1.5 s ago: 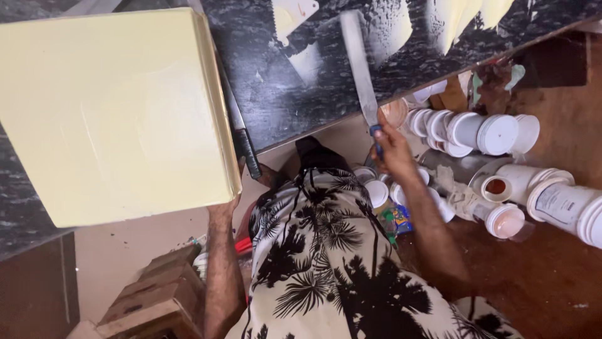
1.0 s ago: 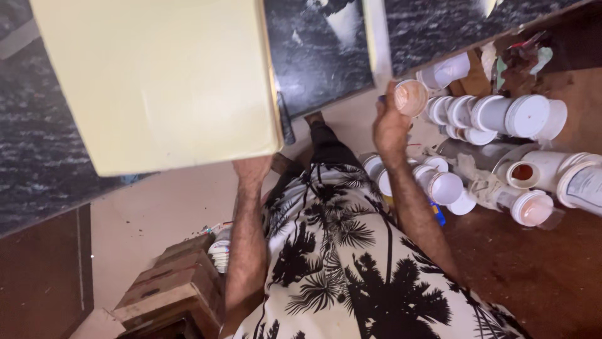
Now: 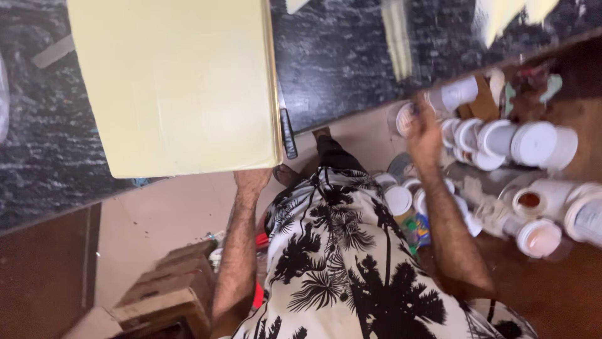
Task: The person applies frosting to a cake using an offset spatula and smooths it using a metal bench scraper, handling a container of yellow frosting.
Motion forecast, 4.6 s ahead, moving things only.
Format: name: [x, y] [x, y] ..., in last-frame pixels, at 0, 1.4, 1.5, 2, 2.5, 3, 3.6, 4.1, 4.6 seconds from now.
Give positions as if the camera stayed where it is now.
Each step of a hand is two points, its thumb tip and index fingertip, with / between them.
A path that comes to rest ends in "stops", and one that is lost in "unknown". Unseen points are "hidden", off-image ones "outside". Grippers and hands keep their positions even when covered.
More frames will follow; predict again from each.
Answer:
square yellow frosted cake on a board: [179, 75] [195, 100] [196, 101] [196, 108] [202, 114] [213, 135] [204, 124] [189, 104] [205, 120]
long icing spatula with blue handle: [400, 52] [437, 19] stops
metal bench scraper with black handle: hidden [340, 9] [345, 17] [306, 34] stops
left hand: [271, 151]/[266, 140] [231, 186]/[218, 165] [233, 187]/[218, 165] [240, 184]/[226, 162] [223, 193]/[179, 171] [228, 191]/[180, 171] [220, 181]/[178, 163] [153, 219]/[165, 170] [155, 206]/[168, 163]
right hand: [407, 117]/[407, 102] [345, 12]/[346, 1] [351, 21]/[350, 10] [316, 17]/[328, 18] [276, 8]/[280, 17] [288, 75]/[290, 88] [377, 68]/[369, 64] [316, 47]/[309, 48] unknown

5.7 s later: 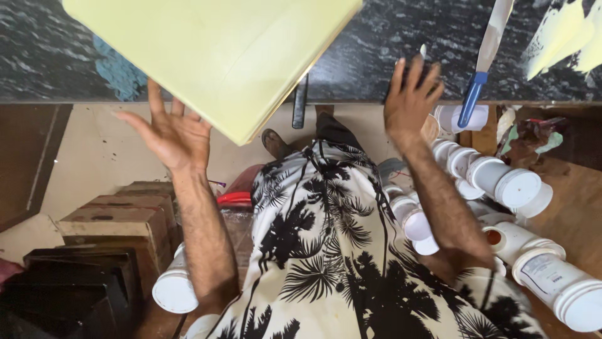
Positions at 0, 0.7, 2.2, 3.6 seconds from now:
square yellow frosted cake on a board: [218, 42] [207, 29] [213, 25] [201, 40]
left hand: [119, 118]/[152, 77] [127, 126]/[162, 84] [134, 143]/[166, 98] [155, 142]/[173, 96]
right hand: [398, 90]/[396, 66] outside [371, 80]/[368, 64] [386, 93]/[385, 86]

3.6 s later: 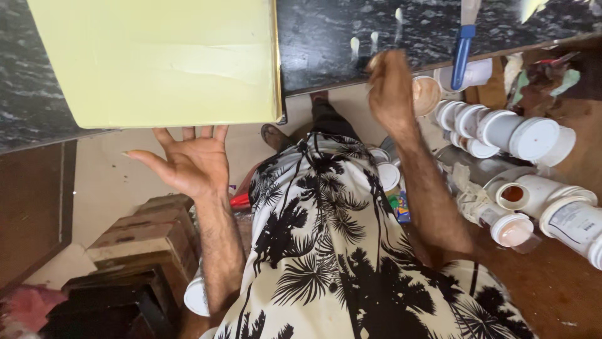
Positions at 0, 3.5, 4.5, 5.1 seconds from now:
square yellow frosted cake on a board: [165, 47] [159, 23] [167, 36] [163, 33]
metal bench scraper with black handle: hidden outside [311, 7] [337, 10]
left hand: [128, 155]/[150, 108] [161, 126]/[200, 92] [172, 119]/[211, 85] [171, 119]/[208, 84]
right hand: [373, 74]/[371, 67] outside [317, 10]/[327, 22] [357, 24]/[359, 38]

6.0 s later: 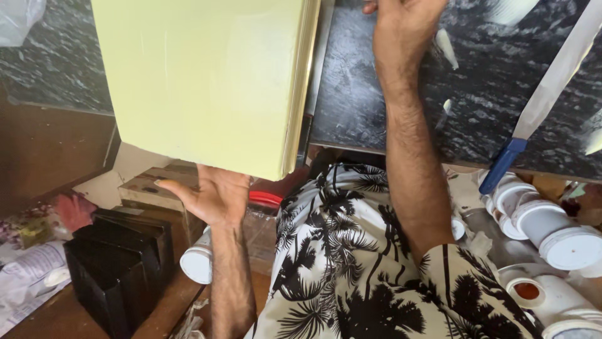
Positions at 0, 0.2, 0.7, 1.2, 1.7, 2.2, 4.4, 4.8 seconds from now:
square yellow frosted cake on a board: [202, 71] [203, 76] [205, 78] [206, 81] [209, 87] [214, 92] [202, 83] [204, 87]
metal bench scraper with black handle: hidden hidden [326, 40] [337, 62] [335, 96] [334, 131] hidden [333, 73]
left hand: [157, 184]/[198, 129] [163, 183]/[199, 132] [175, 184]/[209, 134] [179, 185]/[213, 134] [179, 181]/[215, 133] [184, 177]/[217, 129] [175, 178]/[207, 135] [178, 177]/[211, 135]
right hand: outside outside/[371, 4] [358, 28]/[353, 32] [348, 69]/[349, 58] [352, 95]/[352, 89] [338, 139]/[343, 135] unknown

